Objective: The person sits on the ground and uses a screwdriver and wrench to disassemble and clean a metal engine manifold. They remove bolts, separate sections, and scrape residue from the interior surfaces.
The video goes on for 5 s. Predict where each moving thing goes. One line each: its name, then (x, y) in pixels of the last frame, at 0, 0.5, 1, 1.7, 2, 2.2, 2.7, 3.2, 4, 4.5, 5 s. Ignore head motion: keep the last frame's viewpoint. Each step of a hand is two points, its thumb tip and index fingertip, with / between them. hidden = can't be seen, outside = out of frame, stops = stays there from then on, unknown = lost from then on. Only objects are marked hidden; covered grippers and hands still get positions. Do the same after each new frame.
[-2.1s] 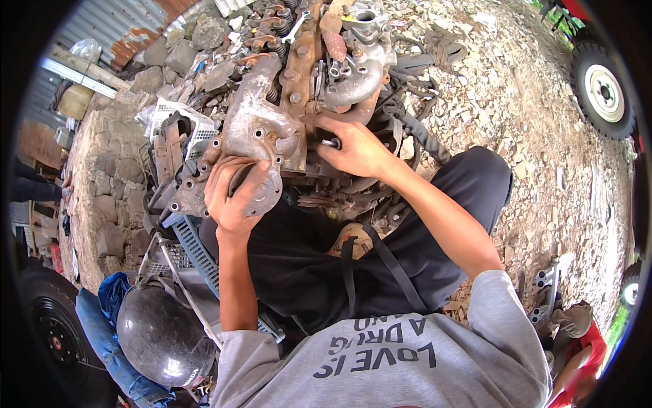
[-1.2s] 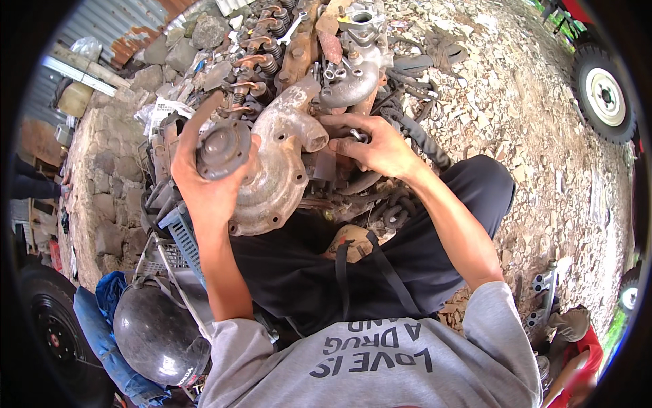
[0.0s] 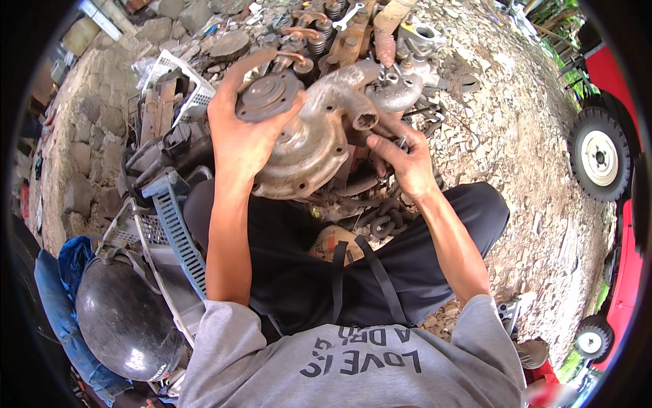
screwdriver with dark handle: (400, 145) (395, 132) (418, 147) (410, 144) (413, 166) (379, 124) (402, 113) (407, 126) (397, 98) (415, 125) (410, 103)
left hand: (304, 99)/(275, 56) (314, 81)/(285, 47) (288, 80)/(273, 64) (293, 86)/(279, 67) (300, 86)/(286, 64) (301, 86)/(286, 64) (305, 86)/(290, 64) (295, 83)/(284, 64) (298, 82)/(285, 63) (298, 81)/(285, 61) (296, 86)/(284, 68)
right hand: (369, 140)/(366, 107) (365, 125)/(367, 92) (414, 107)/(404, 121) (481, 203)/(461, 201) (399, 148)/(390, 159) (429, 130)/(420, 165) (377, 71)/(394, 115) (421, 73)/(428, 137) (384, 54)/(380, 94) (486, 92)/(460, 142) (371, 65)/(384, 107)

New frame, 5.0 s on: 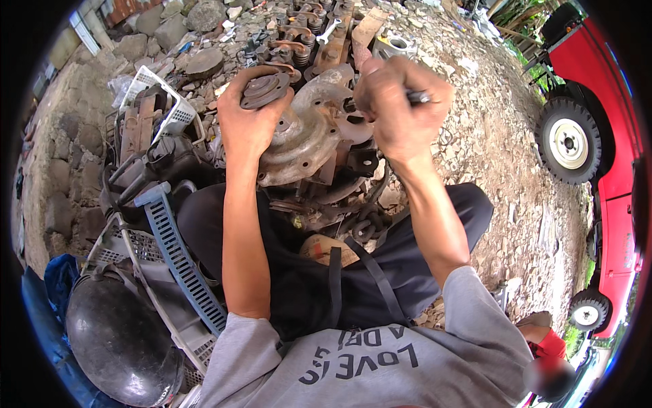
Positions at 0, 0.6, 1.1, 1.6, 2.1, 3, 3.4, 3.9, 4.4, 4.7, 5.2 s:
cast metal water pump housing: (303, 124) (305, 124) (303, 124) (307, 126) (305, 123) (298, 122) (297, 123) (286, 127) (289, 127) (290, 125) (298, 127)
screwdriver with dark handle: (399, 99) (401, 95) (395, 101) (426, 110) (398, 94) (397, 108) (461, 138) (409, 125) (441, 142) (420, 151) (392, 152)
left hand: (288, 92)/(276, 76) (290, 87)/(277, 71) (289, 91)/(278, 74) (291, 92)/(277, 75) (289, 92)/(274, 74) (283, 92)/(267, 77) (276, 96)/(263, 78) (266, 97)/(255, 80) (267, 98)/(256, 80) (271, 99)/(259, 80) (282, 95)/(266, 78)
right hand: (368, 68)/(377, 103) (368, 69)/(383, 98) (367, 74)/(385, 110) (368, 73)/(385, 108) (368, 77)/(386, 108) (374, 93)/(370, 105) (464, 109)/(447, 145) (395, 97)/(388, 129) (423, 119)/(418, 153) (392, 127)/(407, 156) (390, 154)/(391, 134)

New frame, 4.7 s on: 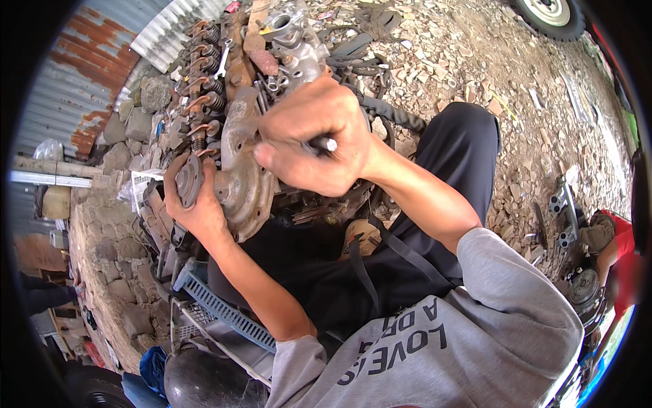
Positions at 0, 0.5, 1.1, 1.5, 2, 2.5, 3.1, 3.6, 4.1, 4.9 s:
screwdriver with dark handle: (314, 143) (312, 148) (288, 135) (290, 130) (293, 125) (321, 138) (278, 134) (318, 144) (311, 136) (318, 149)
left hand: (207, 162)/(187, 156) (211, 154)/(192, 151) (208, 153)/(191, 149) (210, 149)/(189, 147) (208, 151)/(189, 147) (202, 151)/(185, 145) (206, 152)/(186, 148) stops
right hand: (257, 151)/(307, 156) (308, 154)/(301, 130) (314, 168)/(301, 143) (298, 158)/(302, 142) (293, 145)/(293, 124) (355, 142)/(320, 119) (304, 154)/(315, 139) (340, 147)/(316, 130) (341, 143)/(313, 130) (345, 159)/(330, 140)

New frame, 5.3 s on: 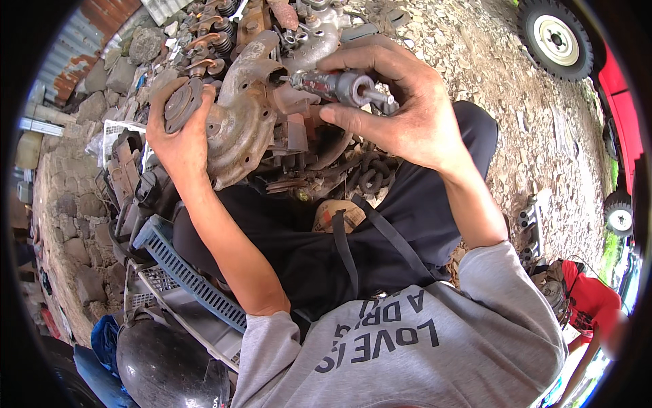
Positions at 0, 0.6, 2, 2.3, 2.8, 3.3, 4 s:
screwdriver with dark handle: (336, 87) (327, 86) (312, 75) (289, 58) (287, 45) (265, 57) (264, 64)
left hand: (209, 89)/(186, 85) (210, 89)/(188, 81) (216, 83)/(197, 71) (218, 81)/(199, 69) (216, 80)/(199, 69) (212, 79)/(197, 69) (207, 81)/(192, 72)
right hand: (331, 112)/(334, 79) (301, 28)/(317, 82) (278, 17)/(287, 67) outside/(288, 38) outside/(274, 19) outside/(247, 50) (209, 3)/(247, 54)

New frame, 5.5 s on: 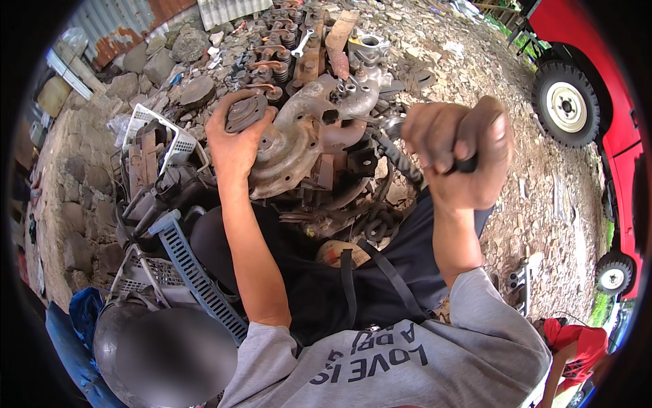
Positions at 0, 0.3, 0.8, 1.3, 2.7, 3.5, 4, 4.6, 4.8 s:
cast metal water pump housing: (286, 140) (290, 144) (284, 140) (285, 112) (273, 128) (272, 182) (262, 198) (261, 167) (242, 141)
screwdriver with dark handle: (433, 146) (409, 134) (442, 124) (426, 127) (363, 134) (366, 181) (367, 204) (364, 172) (363, 161)
left hand: (272, 110)/(256, 96) (278, 117)/(255, 101) (284, 143)/(257, 127) (282, 149)/(288, 124) (269, 147)/(249, 143) (221, 195)/(227, 175) (211, 202)/(223, 185) (215, 122)/(223, 127) (227, 90)/(225, 98)
right hand: (484, 112)/(450, 147) (429, 97)/(411, 134) (454, 89)/(441, 114) (418, 95)/(410, 119) (342, 135)/(342, 119) (337, 203)/(314, 161) (339, 235)/(309, 183) (331, 188)/(315, 109) (312, 175)/(315, 99)

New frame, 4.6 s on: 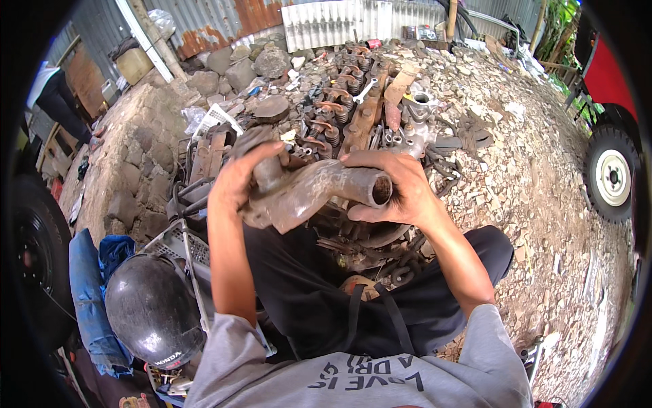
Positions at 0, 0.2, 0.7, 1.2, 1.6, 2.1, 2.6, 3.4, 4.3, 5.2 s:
cast metal water pump housing: (301, 190) (291, 167) (313, 118) (325, 117) (297, 128) (276, 138) (275, 148) (275, 152) (268, 167) (274, 171)
screwdriver with dark handle: (376, 212) (377, 202) (378, 177) hidden hidden hidden (325, 214) hidden (344, 175) (359, 166)
left hand: (274, 147)/(281, 151) (288, 123)/(287, 128) (335, 97)/(306, 108) (314, 114)/(300, 79) (333, 130)/(258, 110) (307, 138)/(230, 120) (322, 153)/(264, 125) (300, 156)/(261, 127) (293, 160)/(258, 149) (303, 166)/(263, 151)
right hand: (347, 218)/(343, 155) (334, 204)/(343, 148) (337, 159)/(352, 130) (327, 153)/(348, 120) (306, 177)/(327, 127) (298, 205)/(294, 144) (294, 221)/(281, 174) (290, 188)/(280, 149) (317, 181)/(319, 158) (332, 165)/(332, 147)

